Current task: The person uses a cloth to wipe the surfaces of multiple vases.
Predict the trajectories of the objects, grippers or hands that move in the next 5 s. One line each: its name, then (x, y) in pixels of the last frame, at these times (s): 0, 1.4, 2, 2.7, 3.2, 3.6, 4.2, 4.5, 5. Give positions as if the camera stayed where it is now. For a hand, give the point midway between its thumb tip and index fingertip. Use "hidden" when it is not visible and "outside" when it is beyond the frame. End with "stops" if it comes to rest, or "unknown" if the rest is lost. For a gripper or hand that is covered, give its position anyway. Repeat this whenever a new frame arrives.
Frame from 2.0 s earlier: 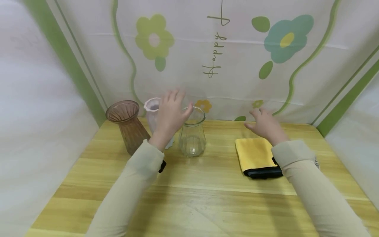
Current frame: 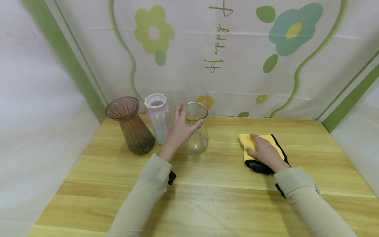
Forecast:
yellow cloth with black trim: (262, 153) (257, 140) (248, 134) (232, 133) (220, 138) (213, 140) (212, 140) (213, 140) (218, 145)
left hand: (194, 110) (195, 111) (196, 111) (200, 112) (202, 112) stops
right hand: (250, 143) (252, 135) (246, 127) (231, 124) (219, 129) (214, 131) (213, 132) (213, 132) (217, 137)

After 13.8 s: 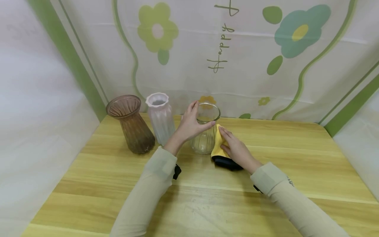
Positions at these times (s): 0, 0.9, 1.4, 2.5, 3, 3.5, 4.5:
yellow cloth with black trim: (223, 149) (219, 141) (221, 145) (222, 142) (224, 147) (223, 144) (224, 148)
right hand: (221, 137) (220, 128) (220, 133) (222, 129) (222, 135) (222, 132) (222, 136)

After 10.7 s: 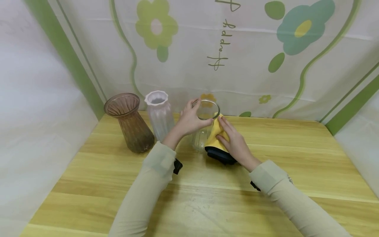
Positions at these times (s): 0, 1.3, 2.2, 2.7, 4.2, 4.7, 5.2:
right hand: (218, 128) (219, 136) (219, 126) (219, 131) (221, 133) (221, 131) (219, 126)

